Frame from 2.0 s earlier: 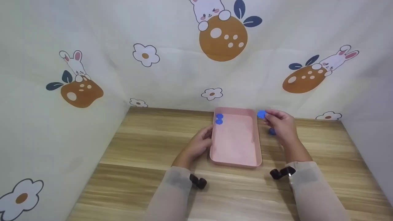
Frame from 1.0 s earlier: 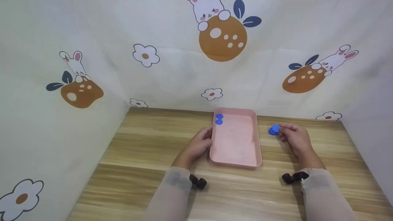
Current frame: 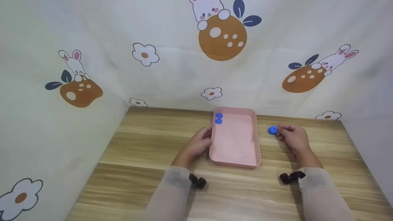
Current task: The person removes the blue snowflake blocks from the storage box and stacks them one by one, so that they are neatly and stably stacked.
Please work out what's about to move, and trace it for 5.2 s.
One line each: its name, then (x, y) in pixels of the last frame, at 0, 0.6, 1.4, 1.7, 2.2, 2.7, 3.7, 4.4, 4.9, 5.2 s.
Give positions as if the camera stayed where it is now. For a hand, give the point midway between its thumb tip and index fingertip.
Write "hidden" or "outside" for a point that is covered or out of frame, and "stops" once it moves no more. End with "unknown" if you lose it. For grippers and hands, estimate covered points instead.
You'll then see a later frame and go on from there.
right hand: (275, 129) (275, 129) (276, 127) (266, 120) (239, 111) (225, 104) (218, 121) (216, 124) (217, 122) (218, 119)

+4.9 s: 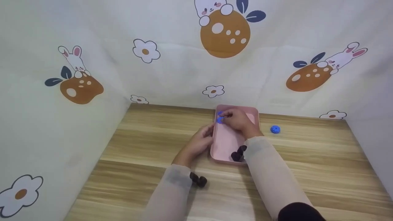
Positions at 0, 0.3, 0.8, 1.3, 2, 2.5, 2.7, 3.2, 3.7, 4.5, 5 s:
blue snowflake block: (220, 120) (220, 119) (221, 111) (244, 109) (279, 120) (277, 126) (277, 127) (275, 127) (275, 128) hidden hidden
right hand: (219, 120) (220, 117) (220, 109) (245, 107) (280, 120) (278, 126) (278, 126) (278, 127) (277, 127) (263, 120) (244, 117)

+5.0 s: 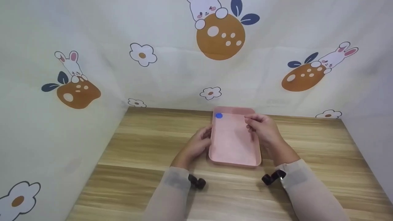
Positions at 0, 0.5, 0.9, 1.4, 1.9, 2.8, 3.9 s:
right hand: (242, 120) (228, 113) (222, 110) (220, 113) (218, 117) (216, 121) (218, 117)

